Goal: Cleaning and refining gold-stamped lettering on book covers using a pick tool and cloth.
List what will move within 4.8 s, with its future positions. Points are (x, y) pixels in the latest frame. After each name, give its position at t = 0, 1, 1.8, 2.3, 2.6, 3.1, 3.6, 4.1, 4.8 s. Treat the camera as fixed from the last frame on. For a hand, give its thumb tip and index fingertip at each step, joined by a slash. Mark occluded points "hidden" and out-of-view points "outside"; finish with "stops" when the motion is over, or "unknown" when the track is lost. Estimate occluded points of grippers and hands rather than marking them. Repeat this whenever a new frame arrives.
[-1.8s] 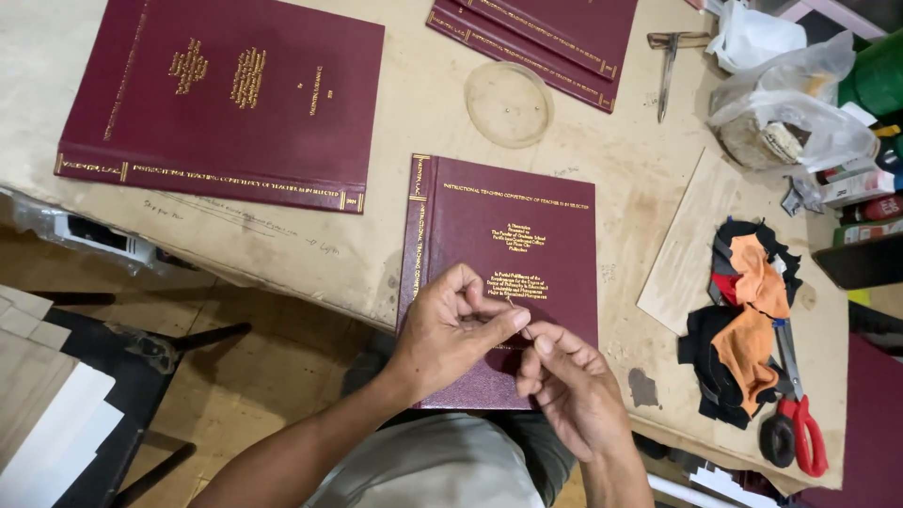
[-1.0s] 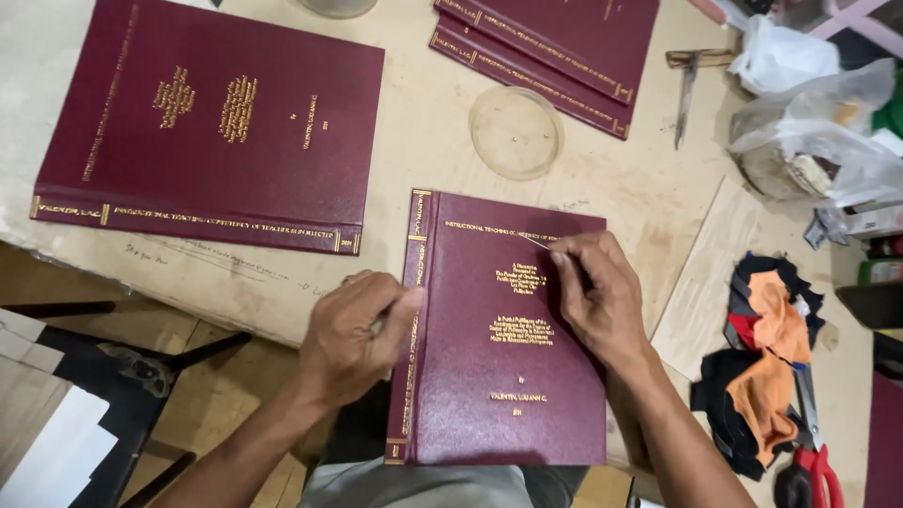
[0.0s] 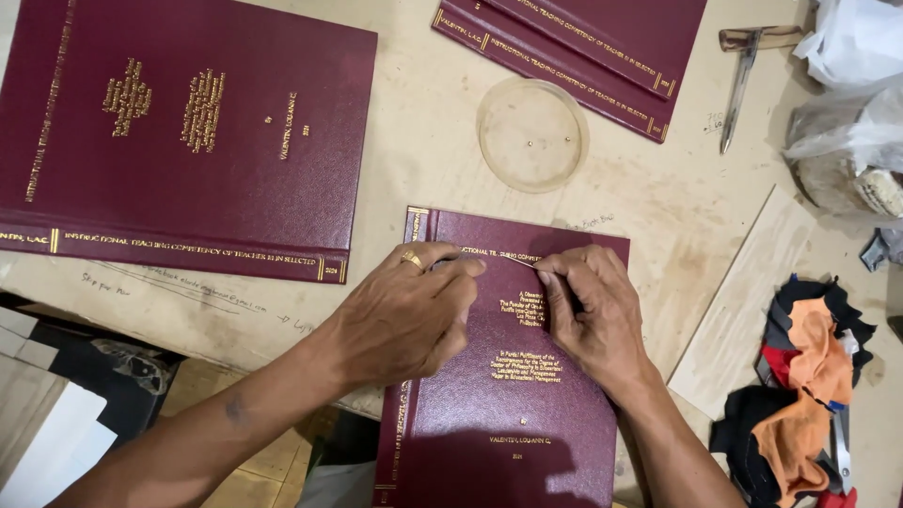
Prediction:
thin pick tool: (522, 262) (528, 263) (618, 246) (673, 236) (630, 235) (550, 234) stops
left hand: (462, 313)/(465, 301) (465, 314)/(471, 301) (469, 311)/(473, 292) (446, 315)/(449, 309) (446, 322)/(449, 311) (452, 314)/(447, 311) (453, 316)/(451, 310) stops
right hand: (545, 273)/(533, 270) (545, 275)/(534, 270) (595, 262)/(583, 245) (676, 241)/(684, 226) (671, 238)/(663, 238) (527, 247)/(522, 240) stops

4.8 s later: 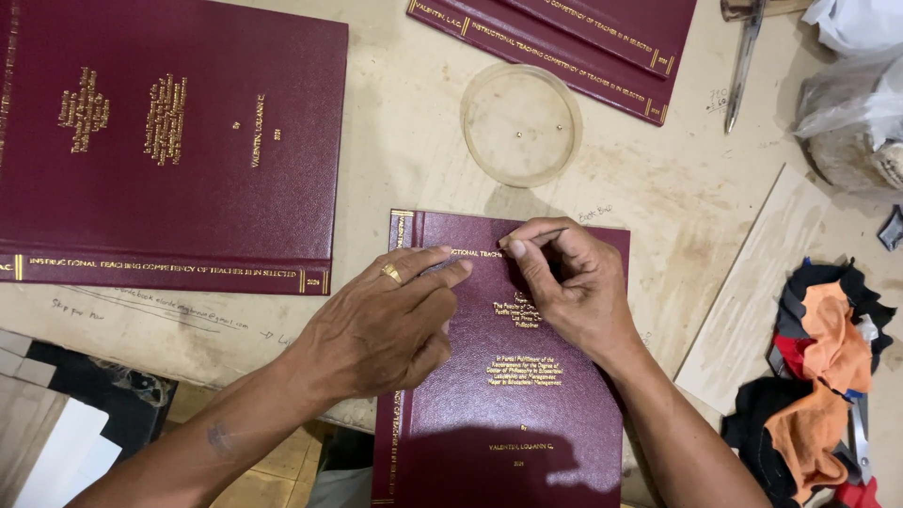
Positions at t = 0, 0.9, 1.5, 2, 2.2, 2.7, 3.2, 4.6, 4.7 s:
thin pick tool: (540, 237) (538, 240) (538, 237) (538, 237) (540, 236) (551, 230) (614, 233) hidden hidden
black, orange and red patchwork cloth: (830, 322) (830, 322) (830, 322) (830, 322) (830, 322) (830, 322) (830, 322) (569, 262) (546, 257)
left hand: (439, 324)/(442, 314) (439, 324)/(441, 316) (440, 325)/(441, 316) (441, 326)/(442, 315) (442, 325)/(441, 317) (445, 316)/(444, 310) (449, 318)/(421, 316) (442, 306)/(430, 300) (439, 306)/(433, 299)
right hand: (513, 245)/(508, 241) (515, 249)/(509, 244) (513, 248)/(509, 240) (514, 247)/(510, 242) (514, 247)/(510, 240) (533, 236)/(534, 222) (577, 252)/(571, 228) (563, 289)/(552, 263) (543, 285)/(525, 258)

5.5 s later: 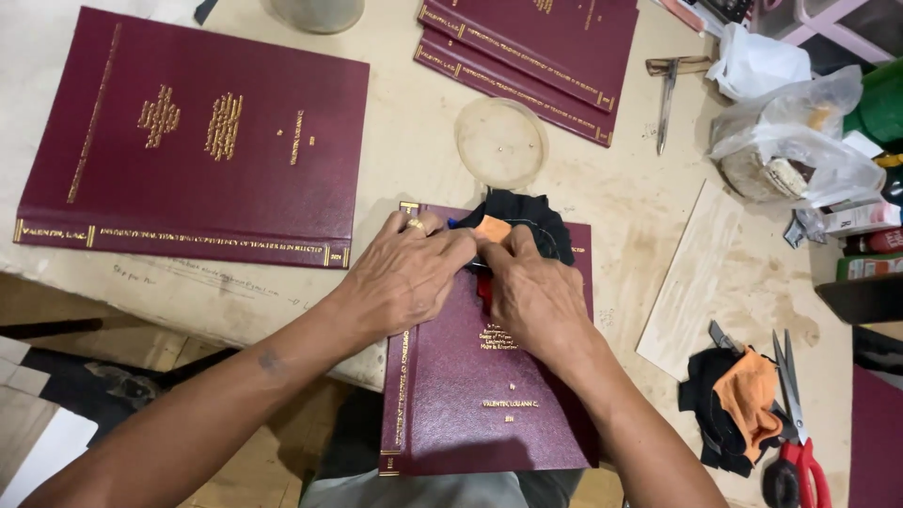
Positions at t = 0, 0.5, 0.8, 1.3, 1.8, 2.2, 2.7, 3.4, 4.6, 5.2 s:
maroon book with gold lettering: (491, 336) (491, 336) (491, 336) (491, 336) (491, 336) (491, 336) (503, 325) (548, 332) (583, 276) (629, 275)
black, orange and red patchwork cloth: (515, 237) (516, 233) (556, 226) (547, 218) (526, 215) (522, 240) (697, 274) (793, 495) stops
left hand: (445, 269)/(471, 252) (446, 261)/(471, 252) (434, 256)/(453, 258) (440, 259)/(448, 260) (448, 259)/(463, 267) (439, 256)/(462, 253) (397, 447)/(394, 468) (529, 506)/(535, 493) (421, 385)/(422, 340) (426, 380)/(429, 346)
right hand: (499, 270)/(477, 254) (498, 276)/(479, 255) (551, 251)/(535, 232) (528, 258)/(508, 234) (507, 286)/(480, 250) (514, 281)/(496, 253) (712, 263)/(707, 230) (617, 465)/(601, 442) (712, 418)/(681, 383) (776, 480)/(735, 468)

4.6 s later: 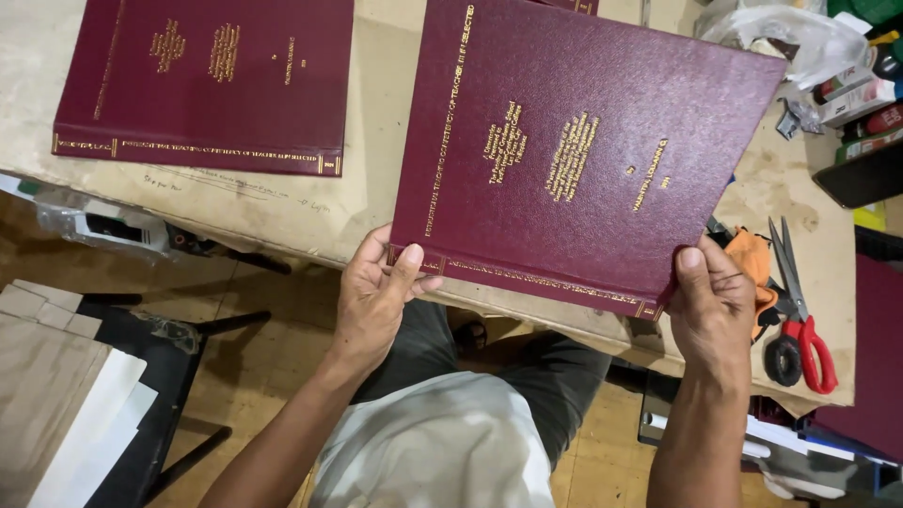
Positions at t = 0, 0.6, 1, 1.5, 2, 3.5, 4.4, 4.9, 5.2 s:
maroon book with gold lettering: (567, 162) (606, 147) (626, 138) (624, 130) (573, 144) (537, 161) (525, 175) stops
thin pick tool: hidden (785, 322) (843, 328) (778, 289) (734, 262) hidden hidden hidden hidden
left hand: (417, 250)/(418, 220) (421, 244)/(423, 221) (430, 238)/(436, 212) (438, 243)/(444, 212) (434, 247)/(426, 203) (469, 308)/(462, 296) (466, 305)/(468, 295) (462, 303)/(464, 296) (468, 316)/(470, 304)
right hand: (688, 254)/(662, 237) (737, 272)/(708, 287) (783, 287)/(769, 329) (763, 257)/(726, 243) (687, 237)/(673, 208) (661, 256)/(655, 231) (642, 267)/(633, 245) (636, 269)/(629, 247) (634, 264)/(625, 242)

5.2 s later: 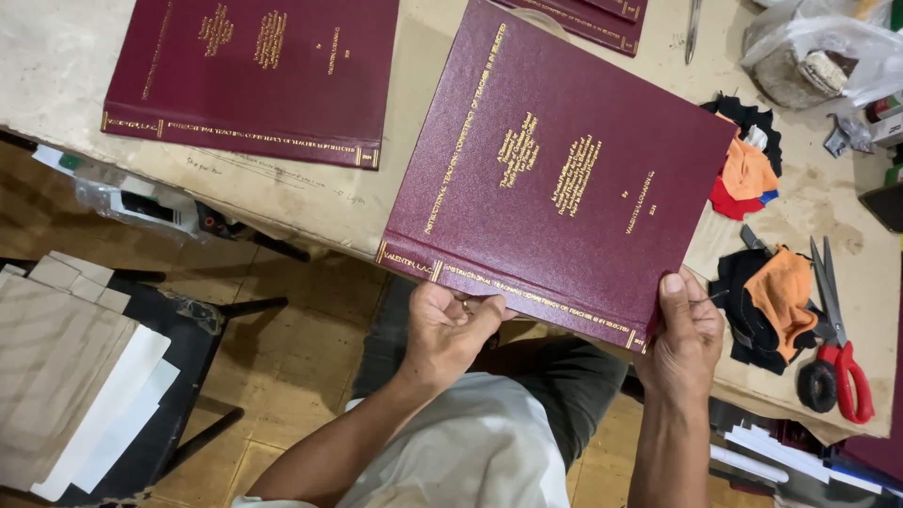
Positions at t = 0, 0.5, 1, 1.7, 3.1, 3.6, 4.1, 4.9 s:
maroon book with gold lettering: (555, 176) (558, 176) (553, 176) (529, 206) stops
thin pick tool: hidden hidden hidden hidden hidden outside (797, 50) (585, 31)
left hand: (493, 315)/(496, 303) (489, 308)/(493, 300) (474, 280)/(490, 299) (489, 306)/(498, 302) unknown
right hand: (671, 274)/(663, 251) (672, 278)/(666, 252) (669, 275)/(660, 250) (655, 267)/(637, 256) (870, 67)/(875, 61) outside (902, 103)/outside (602, 21)/(597, 25)

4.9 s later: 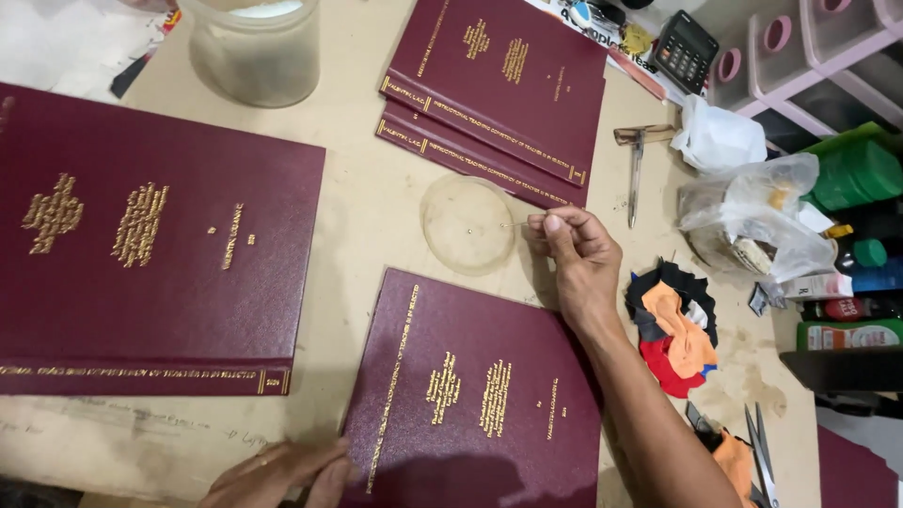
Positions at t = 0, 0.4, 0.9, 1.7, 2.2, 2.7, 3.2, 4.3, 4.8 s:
thin pick tool: (533, 223) (525, 222) (499, 229) (495, 227) (505, 229) (533, 340) (522, 417) (515, 443) (518, 446)
left hand: (340, 465)/(349, 437) (349, 451)/(354, 443) (349, 469)/(355, 439) (354, 466)/(356, 437) (349, 446)/(350, 428) (472, 422)/(465, 357) (482, 485)/(484, 446) (466, 500)/(477, 469) (461, 503)/(469, 472)
right hand: (551, 219)/(546, 218) (551, 219)/(546, 215) (521, 231)/(518, 222) (517, 231)/(512, 222) (530, 230)/(523, 223) (572, 344)/(564, 325) (561, 421)/(551, 399) (545, 447)/(538, 430) (550, 455)/(543, 440)

